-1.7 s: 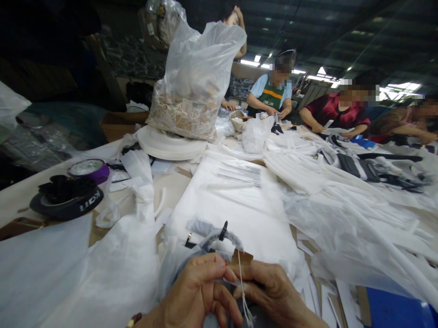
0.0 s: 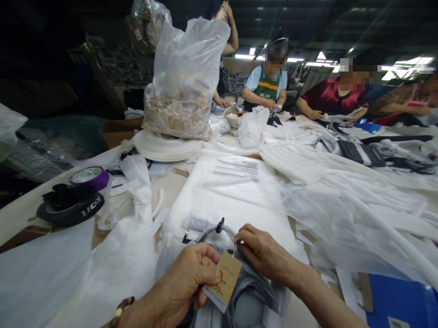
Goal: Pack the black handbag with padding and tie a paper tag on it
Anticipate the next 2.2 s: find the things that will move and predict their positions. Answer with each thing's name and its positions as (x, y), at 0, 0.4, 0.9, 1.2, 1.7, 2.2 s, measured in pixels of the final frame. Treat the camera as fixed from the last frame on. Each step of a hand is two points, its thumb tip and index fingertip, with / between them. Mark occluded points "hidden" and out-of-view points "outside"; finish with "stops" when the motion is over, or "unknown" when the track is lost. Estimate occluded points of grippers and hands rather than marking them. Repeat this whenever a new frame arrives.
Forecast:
brown paper tag with white string: (225, 280) (229, 275) (227, 277) (224, 280) (258, 297) (291, 250)
left hand: (225, 273)/(220, 266) (225, 271)/(224, 261) (224, 274)/(223, 266) (223, 277)/(220, 269) (247, 287)/(250, 264) (239, 249)/(237, 249)
right hand: (242, 244)/(235, 249) (253, 254)/(244, 256) (244, 248)/(238, 254) (243, 252)/(235, 262) (263, 259)/(254, 240) (269, 250)/(270, 250)

